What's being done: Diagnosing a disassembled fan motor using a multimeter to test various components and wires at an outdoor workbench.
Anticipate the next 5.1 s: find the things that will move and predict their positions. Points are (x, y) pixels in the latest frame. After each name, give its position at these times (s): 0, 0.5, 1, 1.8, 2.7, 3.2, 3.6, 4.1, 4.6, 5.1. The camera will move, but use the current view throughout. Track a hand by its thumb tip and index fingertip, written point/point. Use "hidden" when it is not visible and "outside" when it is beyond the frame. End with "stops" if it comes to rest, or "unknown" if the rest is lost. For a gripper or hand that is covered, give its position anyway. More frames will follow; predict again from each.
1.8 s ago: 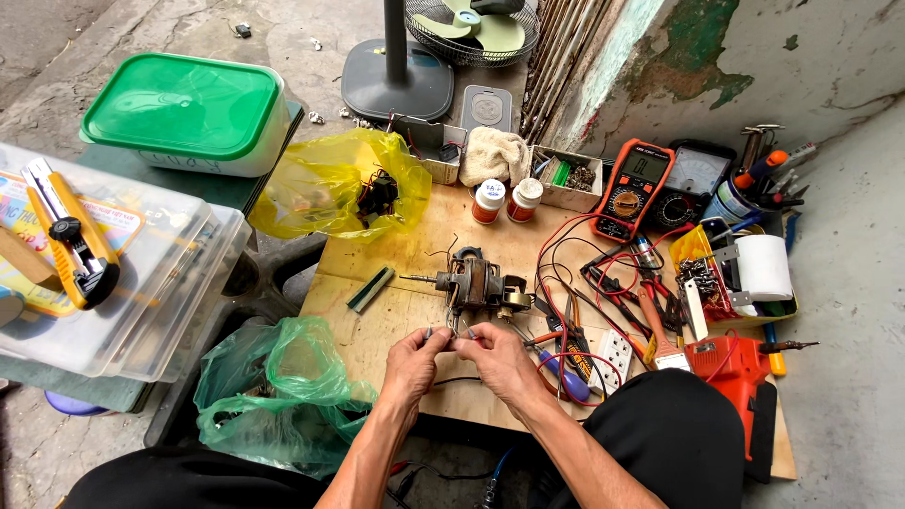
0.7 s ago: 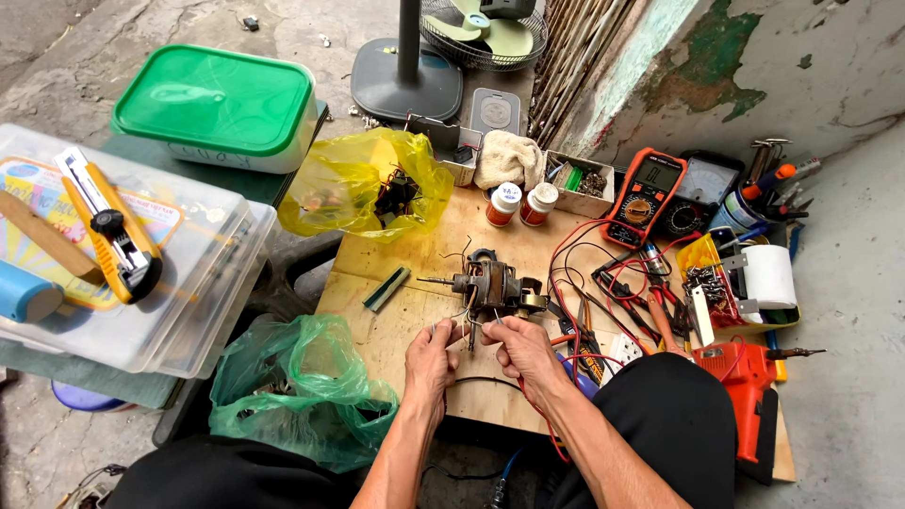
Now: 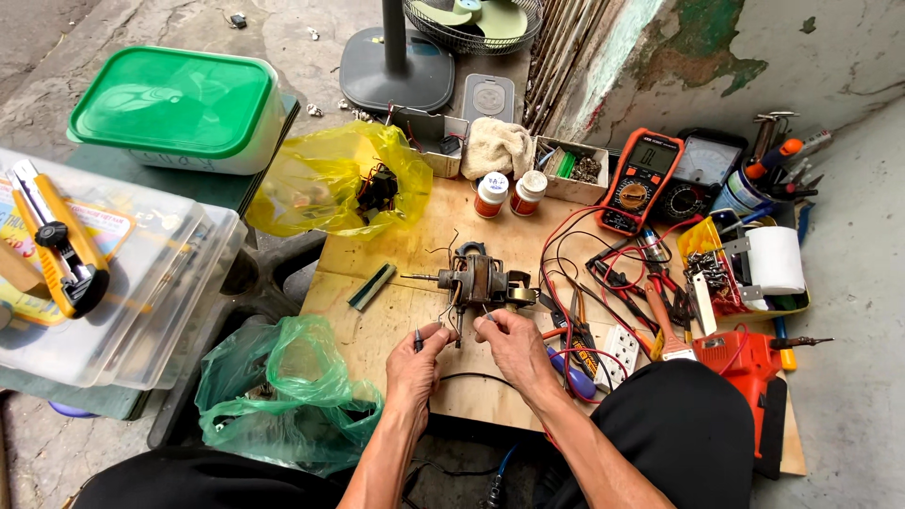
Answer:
red multimeter probe: (498, 336) (482, 341) (487, 353) (495, 351) (497, 353) (489, 352) (483, 343) stops
black multimeter probe: (419, 341) (428, 352) (442, 372) (436, 371) (437, 371) (428, 363) stops
left hand: (447, 328)/(440, 325) (447, 341)/(452, 347) (437, 346)/(453, 355) (447, 343)/(453, 343) (447, 343)/(458, 341) (446, 344)/(454, 346) stops
right hand: (479, 322)/(475, 334) (460, 323)/(457, 333) (461, 322)/(456, 333) (485, 330)/(469, 333) (488, 330)/(469, 334) (473, 351)/(463, 338) (471, 346)/(459, 342) stops

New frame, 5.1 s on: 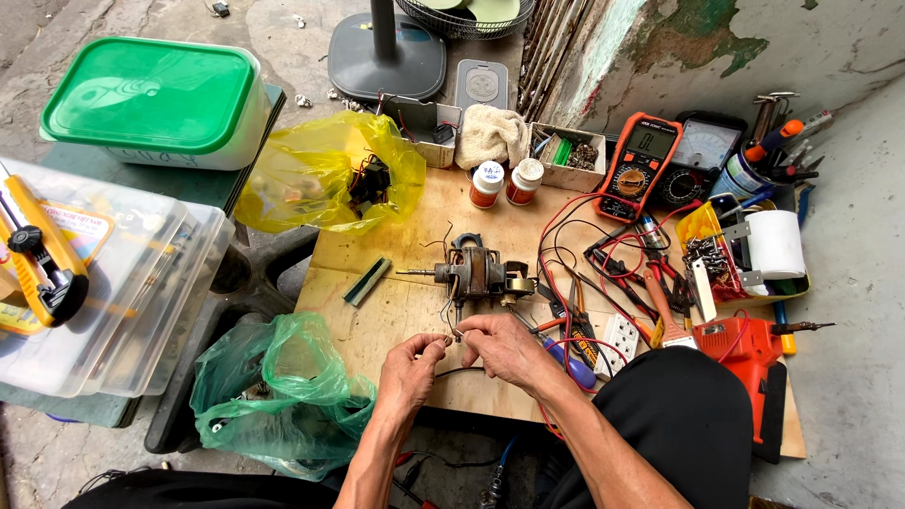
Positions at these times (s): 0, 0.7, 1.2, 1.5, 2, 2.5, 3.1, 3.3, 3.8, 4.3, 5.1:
red multimeter probe: (478, 336) (480, 331) (482, 327) (490, 314) (490, 313) (487, 314) (486, 315) (486, 315) (563, 336) stops
right hand: (469, 340)/(451, 335) (474, 340)/(457, 338) (480, 332)/(463, 330) (491, 316)/(475, 314) (490, 312)/(477, 306) (491, 313)/(477, 308) (493, 315)/(478, 311) (492, 316)/(478, 310) (540, 260)/(539, 257) (624, 185)/(633, 177) (625, 184)/(636, 184)

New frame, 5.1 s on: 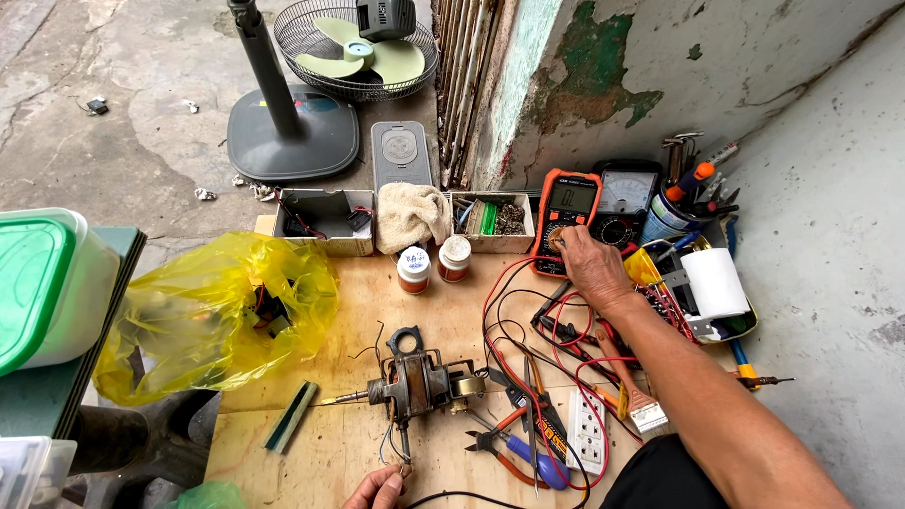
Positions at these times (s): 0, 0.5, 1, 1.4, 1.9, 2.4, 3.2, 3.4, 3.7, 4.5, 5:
red multimeter probe: (532, 407) (532, 407) (532, 407) (532, 407) (455, 417) (445, 418) (447, 423) (447, 422) (448, 414) (450, 400) (449, 401)
right hand: (558, 243)/(569, 244) (556, 243)/(572, 243) (557, 241)/(570, 243) (491, 360)/(484, 360) (431, 473)/(414, 457) (424, 471)/(410, 470) (426, 472)/(412, 462) (428, 470)/(412, 464) (427, 453)/(414, 452) (437, 437)/(423, 431) (437, 436)/(422, 431)

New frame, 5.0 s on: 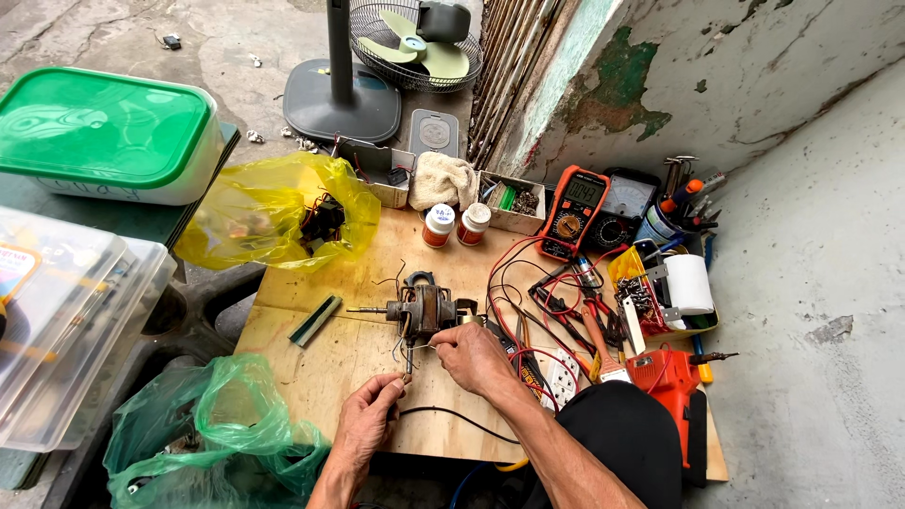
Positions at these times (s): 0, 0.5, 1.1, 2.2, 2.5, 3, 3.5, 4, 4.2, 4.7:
red multimeter probe: (445, 346) (444, 347) (444, 347) (443, 350) (514, 370) stops
black multimeter probe: (392, 407) (391, 408) (391, 408) (392, 408) (404, 386) (399, 395) (397, 396) (396, 397) (400, 395) (407, 388)
left hand: (401, 381)/(409, 377) (400, 381)/(407, 377) (401, 381)/(408, 376) (403, 380)/(408, 376) (413, 360)/(418, 356) (405, 368)/(408, 363) (402, 375)/(405, 368) (400, 378)/(405, 372) (402, 375)/(406, 369) (417, 358)/(421, 355)
right hand: (443, 347)/(429, 346) (444, 346)/(429, 344) (444, 346)/(429, 346) (447, 346)/(432, 345) (516, 283)/(515, 291) (572, 227)/(572, 230) (564, 225)/(566, 224) (562, 228)/(564, 224) (561, 228)/(563, 223) (520, 271)/(507, 268)

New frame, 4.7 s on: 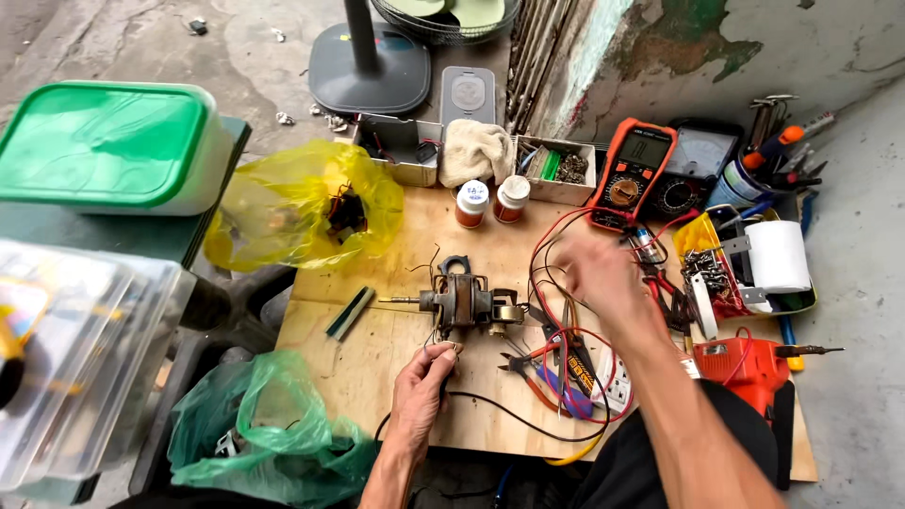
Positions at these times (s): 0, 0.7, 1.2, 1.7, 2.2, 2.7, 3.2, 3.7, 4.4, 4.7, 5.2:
red multimeter probe: (563, 359) (487, 357) (481, 350) (480, 350) (486, 336) (487, 335) (494, 327) (491, 333) (477, 350) stops
black multimeter probe: (443, 383) (426, 397) stops
left hand: (451, 352)/(457, 348) (433, 376)/(440, 372) stops
right hand: (563, 257)/(547, 253) (471, 370)/(458, 357) (473, 366)/(455, 354) (478, 364)/(458, 356) (484, 349)/(466, 345) (485, 350)/(467, 345) (489, 342)/(472, 334) (488, 350)/(472, 342) (476, 369)/(458, 351) (473, 370)/(457, 365) (472, 367)/(456, 360)

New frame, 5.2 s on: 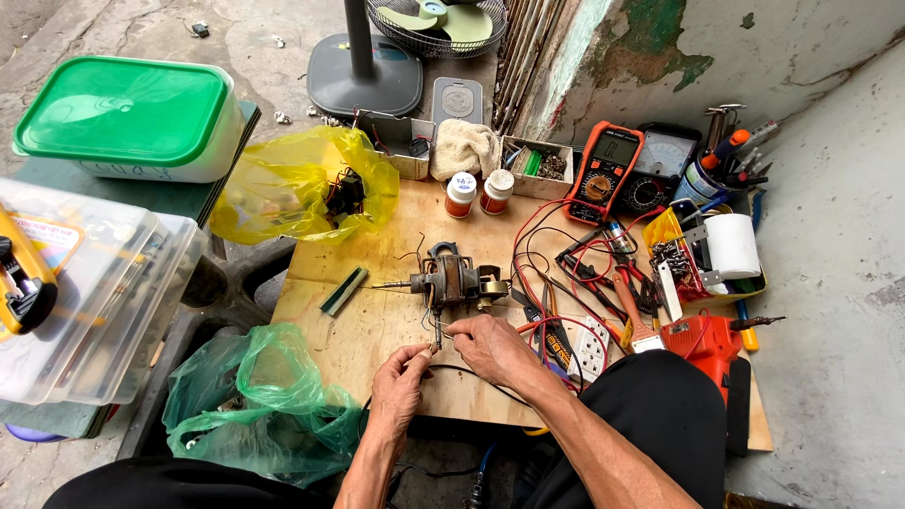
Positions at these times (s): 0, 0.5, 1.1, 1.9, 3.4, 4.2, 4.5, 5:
red multimeter probe: (461, 335) (462, 335) (462, 334) (462, 333) (446, 332) (474, 329) (475, 298) (464, 298)
right hand: (461, 336)/(445, 334) (462, 336)/(447, 335) (462, 336)/(451, 342) (465, 336)/(449, 333) (441, 334)/(428, 335) (455, 296)/(435, 292) (460, 283)/(436, 273) (438, 317)/(436, 309)

